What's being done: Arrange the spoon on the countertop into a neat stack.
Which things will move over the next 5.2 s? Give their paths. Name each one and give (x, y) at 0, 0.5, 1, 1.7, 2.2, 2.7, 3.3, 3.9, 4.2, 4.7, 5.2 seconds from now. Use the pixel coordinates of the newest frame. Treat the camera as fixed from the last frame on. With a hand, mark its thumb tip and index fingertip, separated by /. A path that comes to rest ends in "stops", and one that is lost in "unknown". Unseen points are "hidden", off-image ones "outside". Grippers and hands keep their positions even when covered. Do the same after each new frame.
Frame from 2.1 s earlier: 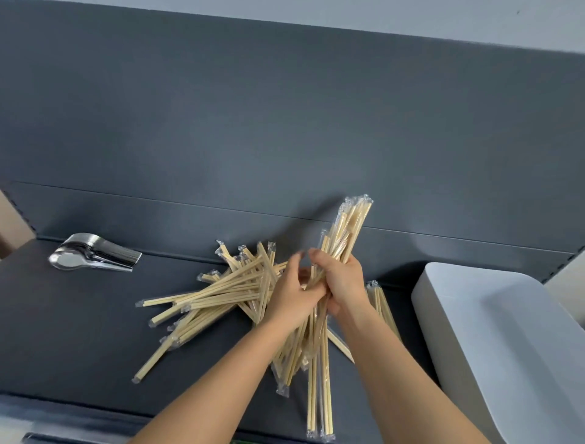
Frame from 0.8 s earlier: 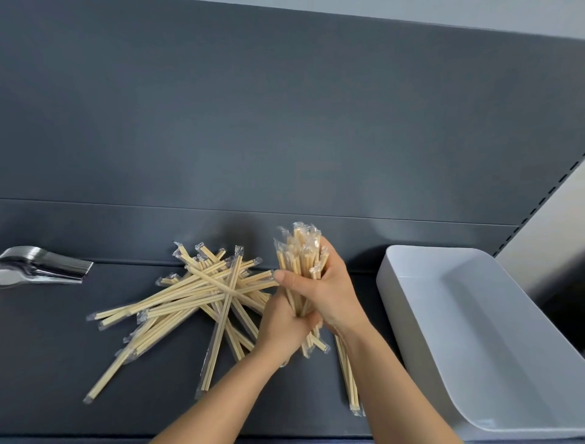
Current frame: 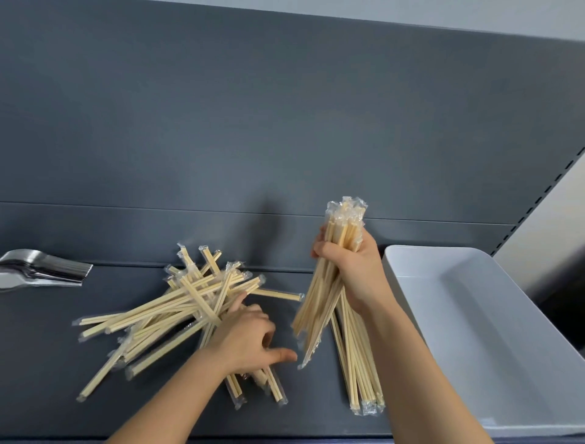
bundle of wrapped wooden chopsticks: (331, 275) (279, 295) (294, 281) (343, 329) (333, 332) (301, 320) stops
bunch of wrapped wooden chopsticks: (197, 311) (197, 314) (197, 314) (197, 314) (197, 314) (208, 316) (203, 313) (211, 310) (210, 321) (199, 316) (230, 253)
left hand: (301, 355)/(270, 343) (324, 316)/(312, 277) (315, 290)/(320, 271) (331, 306)/(314, 290) (317, 312)/(320, 294) (222, 301)/(161, 277) (192, 280)/(165, 279) (188, 294)/(185, 293) (212, 275)/(190, 277) (224, 274)/(200, 276) (256, 252)/(245, 236)
right hand: (315, 251)/(319, 236) (268, 274)/(297, 216) (291, 258)/(304, 221) (332, 294)/(331, 290) (320, 287)/(319, 276) (228, 309)/(250, 286) (219, 304)/(235, 287) (212, 302)/(217, 306) (206, 302)/(212, 300) (189, 300)/(194, 280) (242, 203)/(236, 199)

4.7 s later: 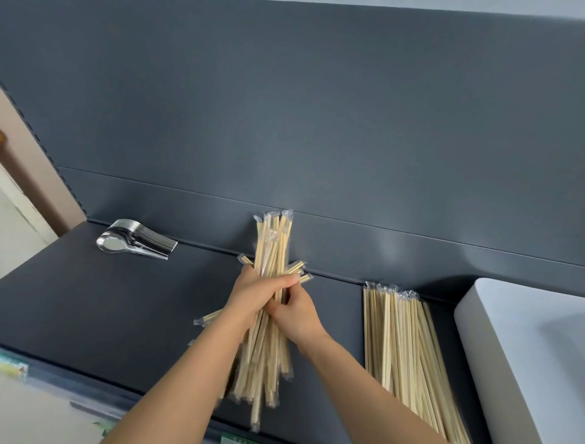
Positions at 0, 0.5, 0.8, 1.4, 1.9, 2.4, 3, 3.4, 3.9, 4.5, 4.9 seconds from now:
bunch of wrapped wooden chopsticks: (267, 311) (312, 258) (373, 246) (361, 278) (360, 282) (361, 347) hidden hidden hidden hidden hidden
small bunch of wrapped wooden chopsticks: hidden (267, 295) (267, 295) (267, 295) (267, 295) (267, 295) (270, 302) (272, 312) (283, 293) (289, 297) (309, 324)
left hand: (297, 276)/(272, 272) (338, 261)/(330, 243) (394, 264)/(385, 235) (383, 297)/(371, 274) (376, 269)/(375, 263) (365, 322)/(360, 306) (282, 268)/(245, 269) (292, 304)/(272, 279) (291, 289)/(292, 288) (308, 274)/(310, 276) (333, 288)/(319, 279)
right hand: (261, 294)/(266, 275) (339, 211)/(328, 204) (386, 198)/(370, 191) (361, 225)/(353, 223) (367, 234)/(375, 218) (369, 308)/(358, 305) (348, 313)/(352, 306) (344, 310)/(347, 307) (324, 273)/(333, 252) (291, 243)/(285, 218) (387, 273)/(398, 268)

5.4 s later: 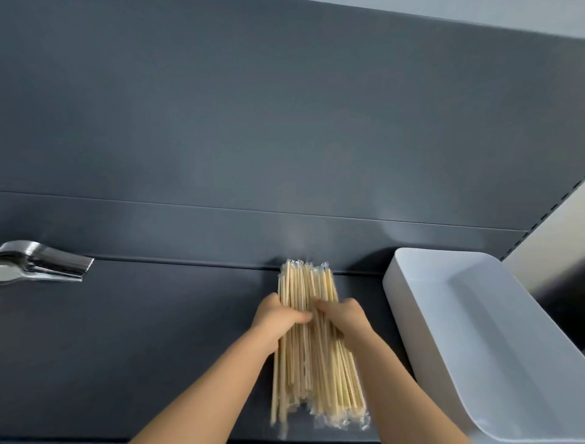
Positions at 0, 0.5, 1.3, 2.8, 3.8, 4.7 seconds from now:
bundle of wrapped wooden chopsticks: (315, 341) (297, 336) (273, 262) (170, 264) (202, 283) (213, 284)
left hand: (313, 315)/(292, 304) (310, 316)/(302, 293) (290, 283)/(275, 243) (206, 295)/(214, 262) (191, 329)/(211, 257) (190, 259)/(183, 249)
right hand: (311, 300)/(326, 311) (280, 294)/(285, 293) (257, 269)/(266, 243) (219, 259)/(214, 253) (253, 278)/(256, 275) (264, 265)/(265, 261)

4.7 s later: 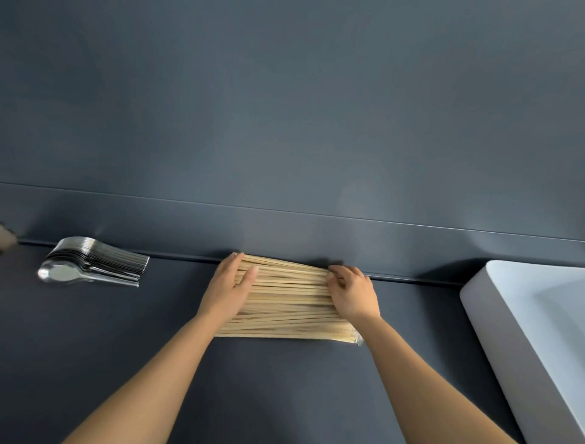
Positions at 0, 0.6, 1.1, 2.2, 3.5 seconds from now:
bundle of wrapped wooden chopsticks: (288, 300) (286, 303) (287, 309) (290, 311) (296, 319)
left hand: (254, 265)/(242, 250) (274, 291)/(260, 256) (252, 284)/(240, 256) (233, 280)/(230, 263) (231, 382)/(222, 350)
right hand: (331, 272)/(329, 265) (318, 286)/(325, 268) (317, 309)/(321, 278) (353, 301)/(360, 282) (360, 387)/(377, 348)

